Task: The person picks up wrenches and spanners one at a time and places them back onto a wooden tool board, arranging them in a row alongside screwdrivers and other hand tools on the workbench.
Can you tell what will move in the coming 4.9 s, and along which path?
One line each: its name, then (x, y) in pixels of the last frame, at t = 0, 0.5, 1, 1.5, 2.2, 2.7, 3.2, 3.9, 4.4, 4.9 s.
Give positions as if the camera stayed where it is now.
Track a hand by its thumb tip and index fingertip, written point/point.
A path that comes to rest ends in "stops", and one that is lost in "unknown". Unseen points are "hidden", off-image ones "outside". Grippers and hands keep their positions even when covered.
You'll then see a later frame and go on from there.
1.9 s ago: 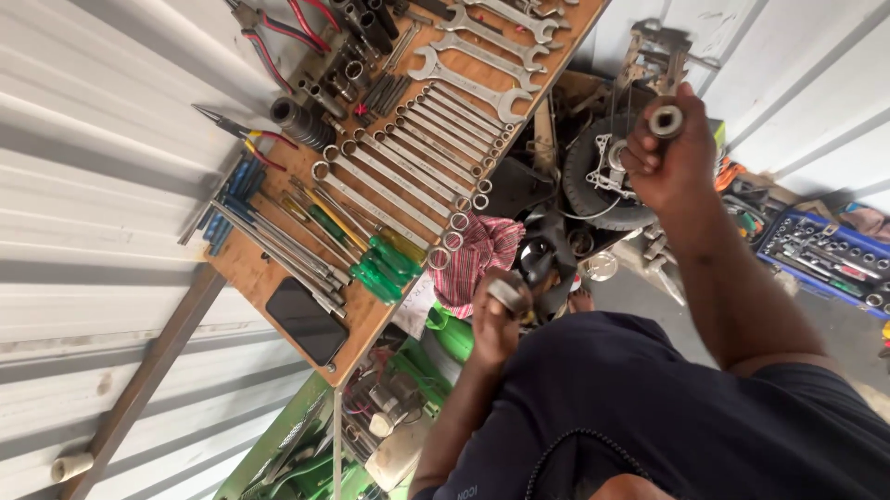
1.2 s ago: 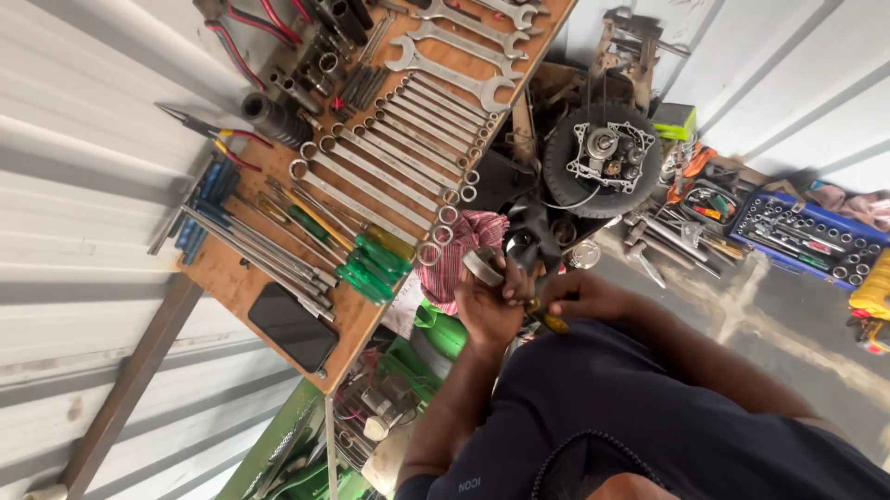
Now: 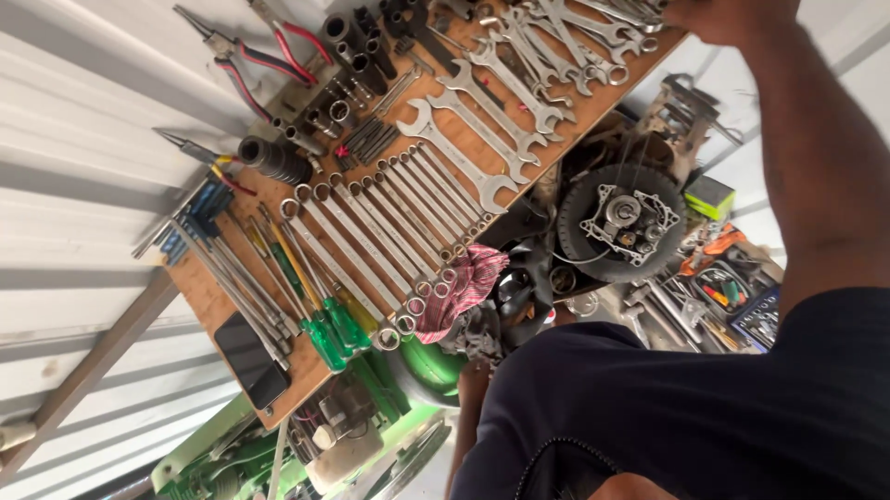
yellow and black handled tool: hidden (718, 6) (678, 2) stops
chrome socket: hidden hidden (496, 38) (385, 77) (324, 83) stops
left hand: (489, 355)/(488, 355) (483, 372)/(484, 375) (456, 369)/(455, 370) (439, 380)/(438, 383) (416, 363)/(413, 361) (405, 354)/(407, 351) (404, 360)/(403, 358) (403, 356)/(403, 354) (404, 352)/(404, 348) (407, 334)/(407, 334)

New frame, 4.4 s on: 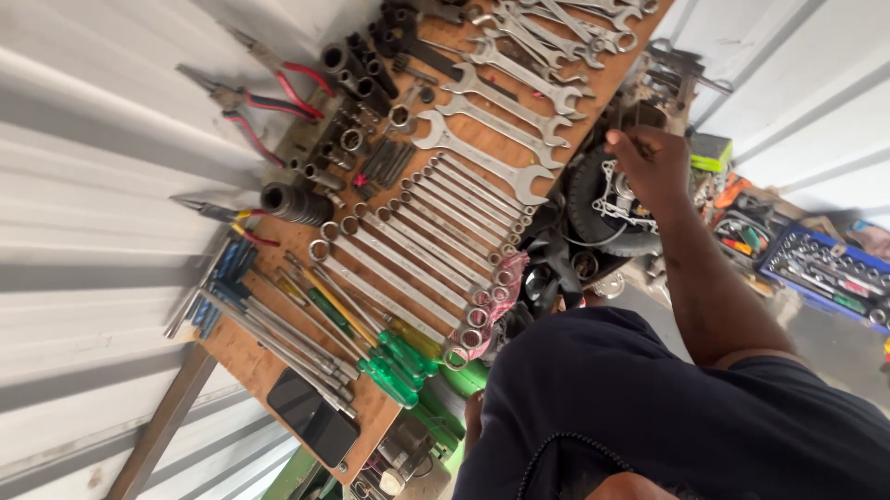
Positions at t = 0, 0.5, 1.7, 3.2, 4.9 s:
left hand: (494, 382)/(491, 378) (493, 362)/(491, 362) (528, 377)/(522, 374) (531, 380)/(524, 378) (539, 385)/(534, 387)
right hand: (611, 134)/(614, 146) (560, 92)/(564, 86) (536, 68)/(544, 39) (541, 39)/(557, 28) unknown

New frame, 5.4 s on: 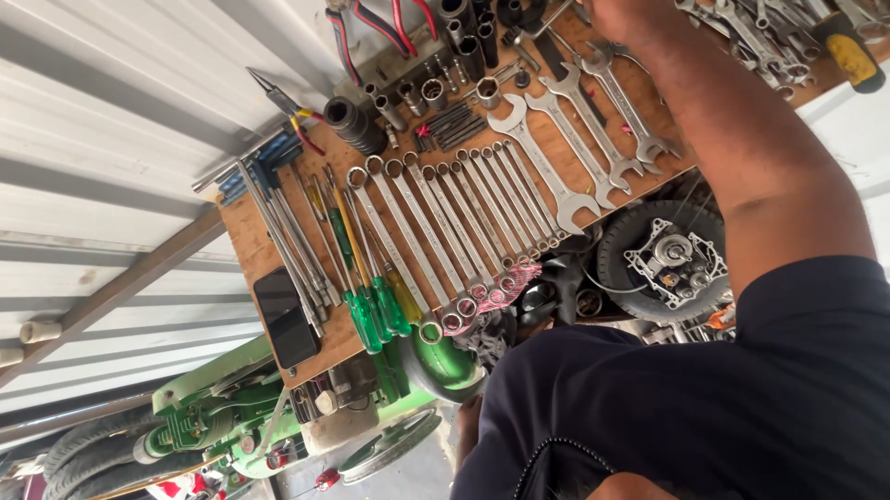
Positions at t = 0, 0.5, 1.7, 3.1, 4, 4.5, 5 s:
slim ring spanner: hidden hidden (647, 135) (646, 131) (628, 138) stops

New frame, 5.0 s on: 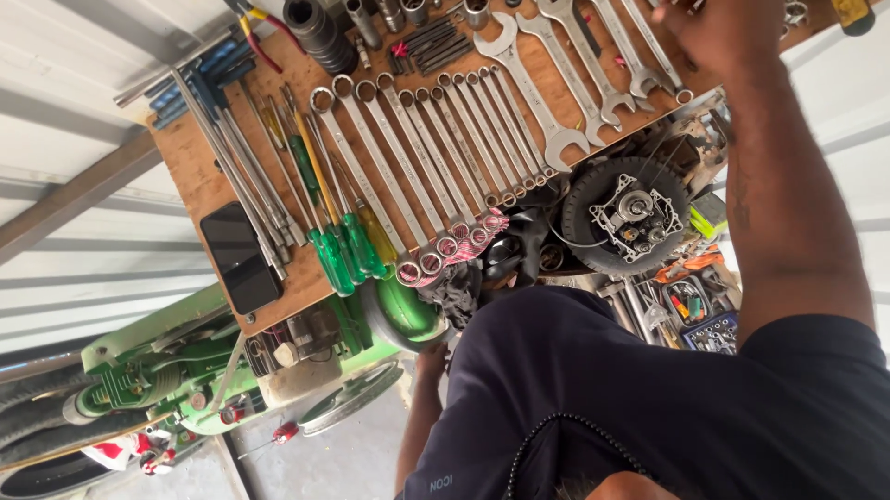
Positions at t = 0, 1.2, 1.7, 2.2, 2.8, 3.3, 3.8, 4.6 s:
slim ring spanner: (654, 44) (654, 44) (654, 44) (654, 44) (654, 44) (654, 44) (645, 27) (504, 150)
right hand: (660, 25)/(671, 16) (648, 51)/(647, 36) (653, 33)/(650, 30) (656, 30)/(646, 27) (663, 14)/(664, 5) (661, 9)/outside (632, 41)/(649, 27) (505, 149)/(510, 148)

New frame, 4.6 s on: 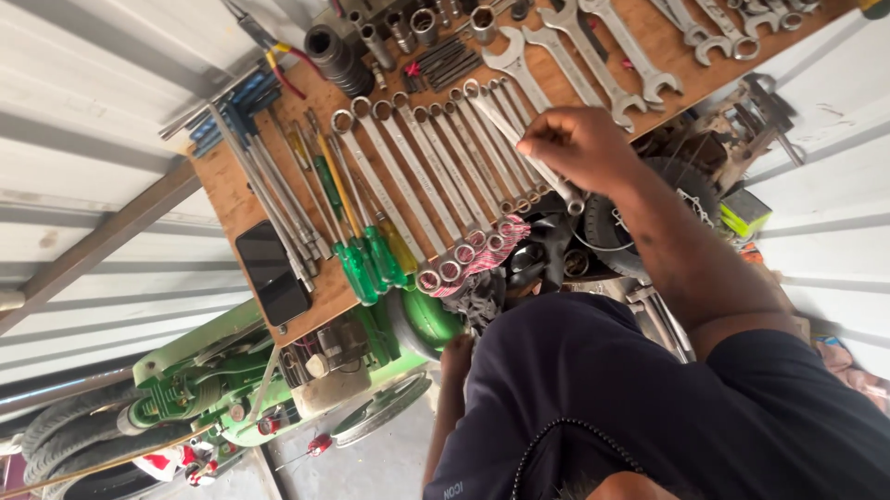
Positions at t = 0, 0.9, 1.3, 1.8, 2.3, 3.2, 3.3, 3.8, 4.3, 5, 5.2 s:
slim ring spanner: (526, 149) (501, 206) (486, 180) (482, 183) (458, 172) (506, 138) (509, 140) (517, 139) (521, 137) (511, 150) (493, 160)
left hand: (474, 333)/(470, 333) (527, 282)/(527, 274) (513, 266)/(515, 263) (507, 250)/(509, 248) (490, 244)/(491, 246) (509, 237)/(509, 238) (518, 232)/(510, 233) (521, 221)/(510, 205) (525, 220)/(515, 209) (524, 217)/(516, 207) (516, 211)/(507, 200)
right hand: (526, 148)/(530, 147) (498, 209)/(494, 165) (499, 166)/(503, 158) (483, 171)/(492, 152) (511, 216)/(500, 201) (534, 177)/(534, 166) (536, 181)/(536, 168) (543, 179)/(544, 164) (554, 180)/(551, 165) (535, 203)/(541, 199) (531, 228)/(536, 224)

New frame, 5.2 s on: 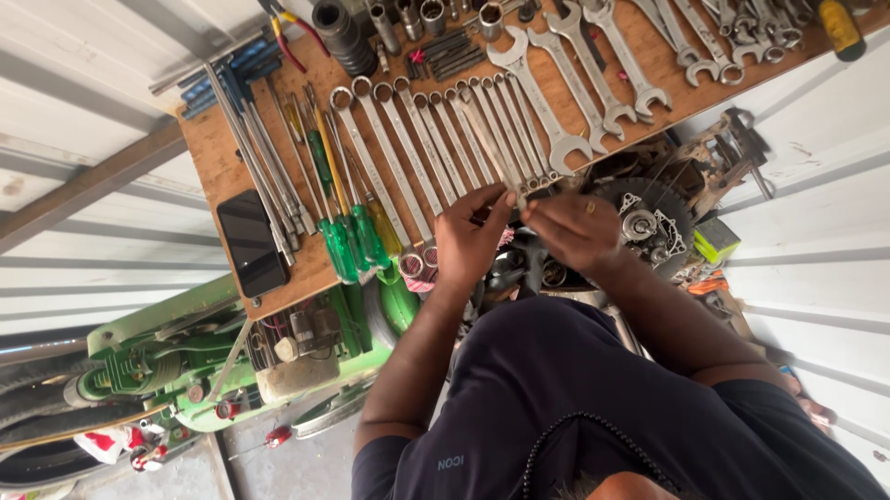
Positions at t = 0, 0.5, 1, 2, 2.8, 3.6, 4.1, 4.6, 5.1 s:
slim ring spanner: (491, 144) (531, 162) (597, 102) (555, 69) (554, 69) (563, 87) (570, 90) stops
small open-ended spanner: hidden hidden hidden hidden hidden hidden hidden (619, 24) (643, 11)
left hand: (509, 197)/(502, 185) (536, 215)/(530, 204) (540, 285)/(541, 274) (449, 344)/(445, 347) (449, 340)/(447, 345) stops
right hand: (523, 214)/(528, 210) (546, 200)/(545, 188) (597, 115)/(596, 111) (557, 92)/(568, 76) (558, 94)/(573, 80) (567, 93)/(585, 80) (610, 61)/(629, 51) (619, 53)/(637, 30) (614, 54)/(633, 45)

